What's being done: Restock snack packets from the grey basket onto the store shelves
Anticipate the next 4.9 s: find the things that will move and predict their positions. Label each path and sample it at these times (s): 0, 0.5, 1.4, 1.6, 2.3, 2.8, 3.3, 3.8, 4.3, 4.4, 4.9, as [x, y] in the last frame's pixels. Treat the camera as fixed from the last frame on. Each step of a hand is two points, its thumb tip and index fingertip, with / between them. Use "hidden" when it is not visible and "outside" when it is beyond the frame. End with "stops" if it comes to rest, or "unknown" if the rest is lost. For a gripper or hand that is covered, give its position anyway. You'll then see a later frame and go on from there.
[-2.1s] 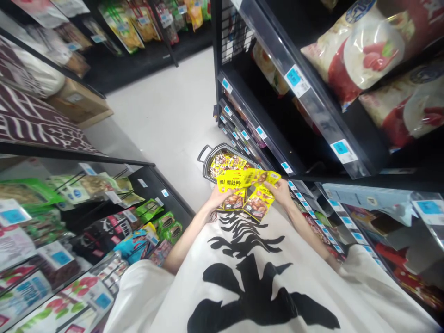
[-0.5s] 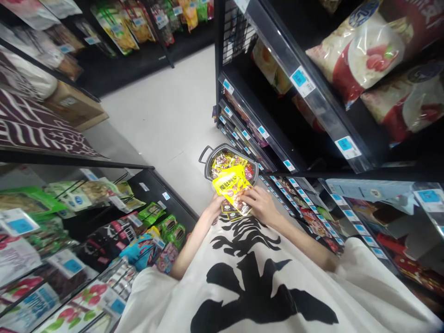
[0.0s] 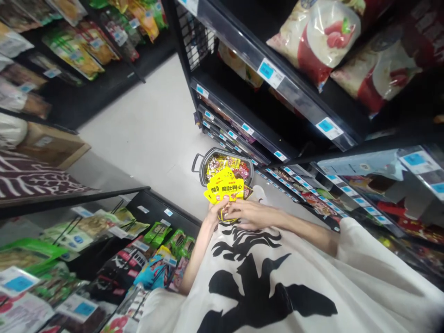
stack of yellow snack packets: [225, 193] [260, 183] [297, 239] [292, 259] [322, 298] [351, 316] outside [381, 311] [378, 314] [368, 315] [353, 323]
left hand: [229, 199]/[228, 191] [256, 183]/[255, 182] [301, 215]/[298, 215] [293, 235]/[293, 232] [333, 284]/[330, 273] [359, 298]/[358, 286] [389, 332]/[378, 317] [374, 332]/[356, 293] [370, 319]/[348, 290] [362, 319]/[342, 290] [360, 332]/[344, 302]
right hand: [238, 223]/[227, 218] [258, 193]/[252, 180] [293, 239]/[283, 224] [288, 260]/[275, 242] [320, 295]/[305, 266] [352, 313]/[336, 284] outside/[354, 308] [394, 318]/[382, 299] outside/[392, 313] outside/[388, 310] [358, 327]/[355, 299]

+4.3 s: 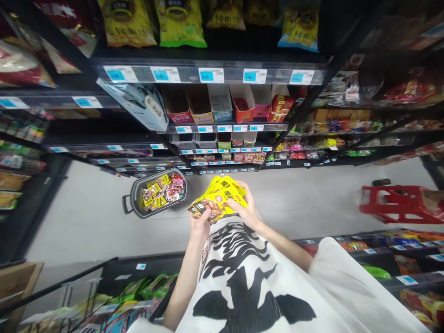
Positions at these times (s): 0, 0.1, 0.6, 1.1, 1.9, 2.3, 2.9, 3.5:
stack of yellow snack packets: [219, 199] [218, 207] [228, 225] [224, 228] [231, 228] [235, 229] [233, 219] [225, 226]
left hand: [211, 208]/[204, 200] [212, 215]/[204, 205] [223, 227]/[218, 214] [217, 226]/[209, 217] [226, 227]/[222, 222] [234, 232]/[227, 215] [233, 228]/[219, 205] [225, 233]/[219, 220]
right hand: [226, 202]/[229, 188] [230, 210]/[235, 189] [232, 225]/[234, 204] [229, 225]/[228, 208] [238, 235]/[233, 214] [240, 239]/[238, 210] [239, 227]/[245, 195] [228, 224]/[233, 198]

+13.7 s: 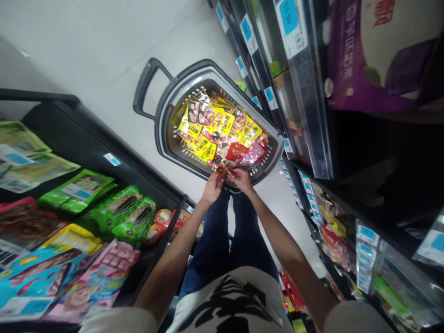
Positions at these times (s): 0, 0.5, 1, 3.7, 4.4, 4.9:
red snack packet: [237, 153] [237, 153] [236, 168] [214, 184] [214, 192] [213, 190]
small dark red snack packets: [221, 172] [214, 177] [209, 172] [195, 184] stops
left hand: [225, 181]/[224, 174] [221, 183]/[222, 177] [221, 174]/[217, 171] [211, 186]/[204, 182] [211, 193]/[206, 188] [208, 190]/[204, 187]
right hand: [227, 175]/[229, 174] [236, 158]/[240, 157] [235, 171]/[238, 166] [219, 147]/[225, 141] [256, 161]/[257, 158] [236, 171]/[240, 169]

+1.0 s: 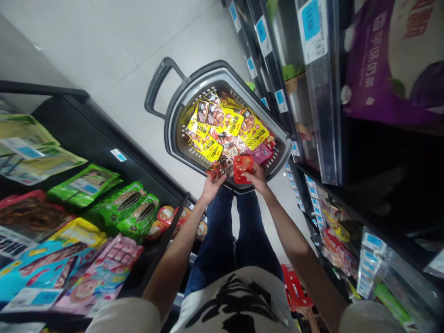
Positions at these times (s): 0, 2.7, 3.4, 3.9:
red snack packet: [243, 169] [220, 184] [220, 192] [219, 190]
small dark red snack packets: [216, 172] [201, 184] stops
left hand: [227, 175]/[223, 172] [217, 186]/[210, 182] [217, 193]/[212, 188] [215, 190]/[210, 187]
right hand: [242, 172]/[244, 167] [226, 148]/[232, 142] [262, 163]/[263, 160] [242, 172]/[246, 170]

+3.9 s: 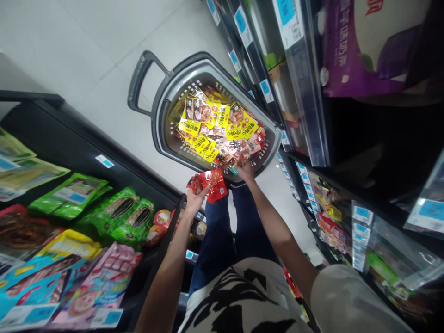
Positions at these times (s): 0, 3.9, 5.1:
red snack packet: [215, 184] [283, 308] outside
small dark red snack packets: [196, 183] [253, 317] hidden
left hand: [210, 184]/[205, 182] [285, 332]/[261, 290] outside
right hand: [236, 165]/[239, 163] [330, 233]/[320, 222] outside

